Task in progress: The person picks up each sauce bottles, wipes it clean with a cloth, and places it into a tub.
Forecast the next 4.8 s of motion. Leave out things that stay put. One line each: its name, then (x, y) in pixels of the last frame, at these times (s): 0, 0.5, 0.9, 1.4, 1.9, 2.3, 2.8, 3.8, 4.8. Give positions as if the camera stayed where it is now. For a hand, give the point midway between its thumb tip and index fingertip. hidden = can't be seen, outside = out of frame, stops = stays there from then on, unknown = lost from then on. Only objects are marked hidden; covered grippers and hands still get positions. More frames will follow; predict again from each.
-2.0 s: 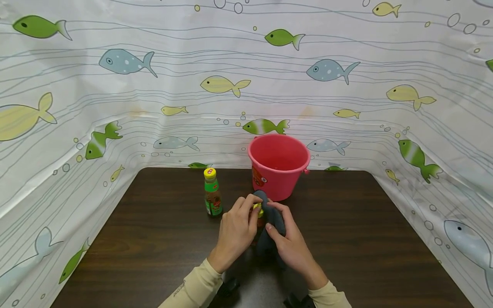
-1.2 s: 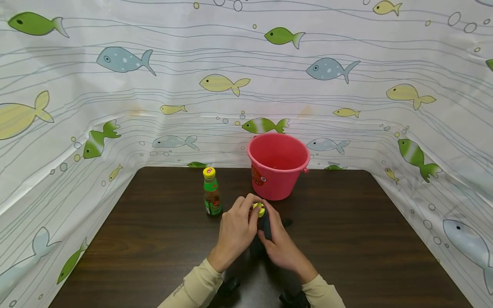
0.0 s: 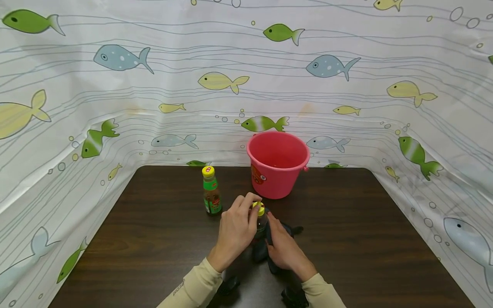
dark grey cloth: (270, 242) (268, 241) (269, 232) (276, 216) (282, 216) (280, 221) (278, 224) (273, 228) (351, 231)
right hand: (260, 229) (260, 223) (261, 214) (276, 202) (279, 203) (276, 207) (275, 208) (265, 214) (352, 210)

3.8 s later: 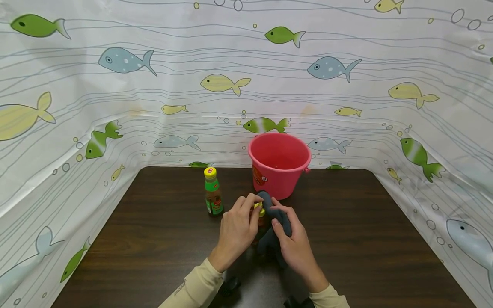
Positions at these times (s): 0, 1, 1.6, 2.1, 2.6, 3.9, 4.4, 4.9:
dark grey cloth: (273, 227) (351, 231) (377, 241) (359, 247) (360, 254) (354, 252) stops
right hand: (266, 215) (353, 211) (380, 218) (346, 227) (318, 238) (314, 196) (296, 165) (286, 159)

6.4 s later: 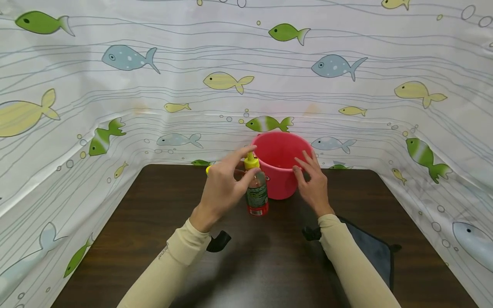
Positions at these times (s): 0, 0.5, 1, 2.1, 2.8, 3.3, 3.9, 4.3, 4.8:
red sauce squeeze bottle with yellow nozzle: (257, 188) (259, 154) (265, 139) (266, 154) (267, 159) stops
left hand: (252, 160) (254, 124) (258, 115) (263, 140) (262, 149) (260, 149) (267, 145) unknown

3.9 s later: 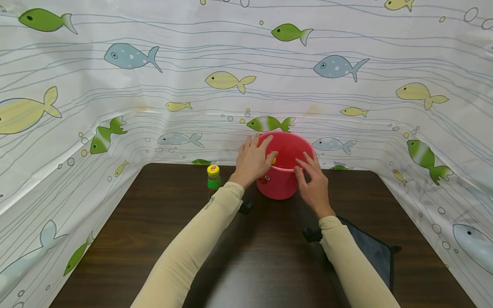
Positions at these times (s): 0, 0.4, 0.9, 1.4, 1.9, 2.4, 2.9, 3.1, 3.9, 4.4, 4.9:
green-labelled sauce bottle with yellow cap: (213, 187) (213, 187) (213, 187) (213, 187) (213, 187) (217, 191) (218, 191) (222, 194) (262, 215) (265, 217) (265, 220)
right hand: (291, 164) (290, 164) (289, 169) (276, 191) (267, 196) (242, 210) (237, 214) (244, 210) (286, 211) (300, 217) (322, 235)

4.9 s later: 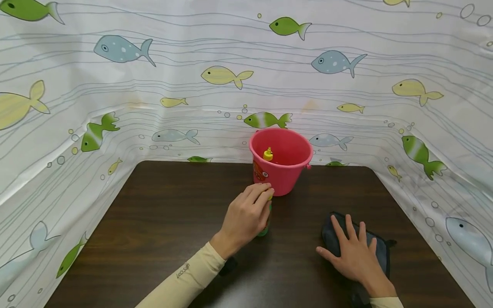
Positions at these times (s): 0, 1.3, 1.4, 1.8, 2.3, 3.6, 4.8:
green-labelled sauce bottle with yellow cap: (265, 217) (264, 217) (264, 217) (264, 217) (263, 216) (259, 205) (265, 208)
dark grey cloth: (359, 247) (342, 241) (337, 234) (332, 214) (314, 211) (270, 217) (269, 235)
right hand: (320, 232) (333, 217) (335, 213) (336, 195) (319, 182) (260, 188) (263, 202)

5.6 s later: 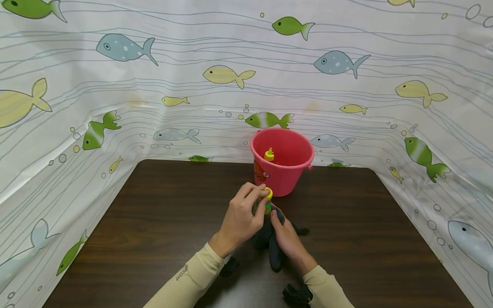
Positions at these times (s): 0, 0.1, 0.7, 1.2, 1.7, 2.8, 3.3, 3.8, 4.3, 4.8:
dark grey cloth: (270, 238) (270, 238) (270, 228) (274, 211) (275, 213) (268, 223) (268, 231) (269, 235) (267, 235) (271, 222)
right hand: (264, 206) (264, 206) (265, 194) (273, 182) (274, 187) (265, 194) (264, 200) (265, 207) (267, 202) (274, 193)

